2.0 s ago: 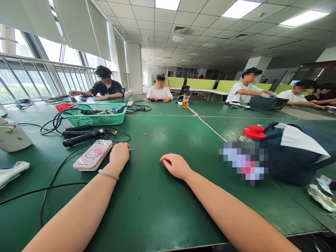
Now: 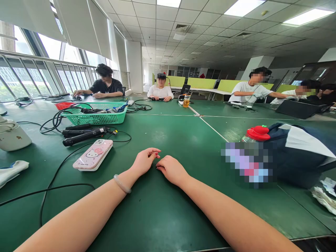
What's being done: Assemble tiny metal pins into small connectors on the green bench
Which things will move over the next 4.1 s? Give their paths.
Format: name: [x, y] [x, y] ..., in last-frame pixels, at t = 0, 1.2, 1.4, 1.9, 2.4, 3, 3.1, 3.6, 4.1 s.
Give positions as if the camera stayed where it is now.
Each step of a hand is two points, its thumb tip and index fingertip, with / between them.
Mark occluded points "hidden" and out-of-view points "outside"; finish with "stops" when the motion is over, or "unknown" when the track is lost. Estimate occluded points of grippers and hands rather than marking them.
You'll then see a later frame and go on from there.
small blue connector: hidden [162, 157] [162, 156] [162, 157] [162, 156] [162, 157] [162, 158] [162, 159] [153, 155]
left hand: [158, 153]/[160, 152] [162, 162]/[167, 155] [162, 161]/[166, 154] [162, 161]/[166, 153] [161, 161]/[166, 154] [161, 162]/[165, 153] [161, 162]/[165, 153] [162, 163]/[166, 154] [155, 157]/[157, 155]
right hand: [158, 167]/[156, 169] [164, 160]/[165, 156] [164, 159]/[165, 156] [166, 157]/[165, 154] [165, 159]/[164, 155] [166, 159]/[164, 155] [166, 159]/[164, 155] [166, 160]/[164, 155] [166, 162]/[163, 162]

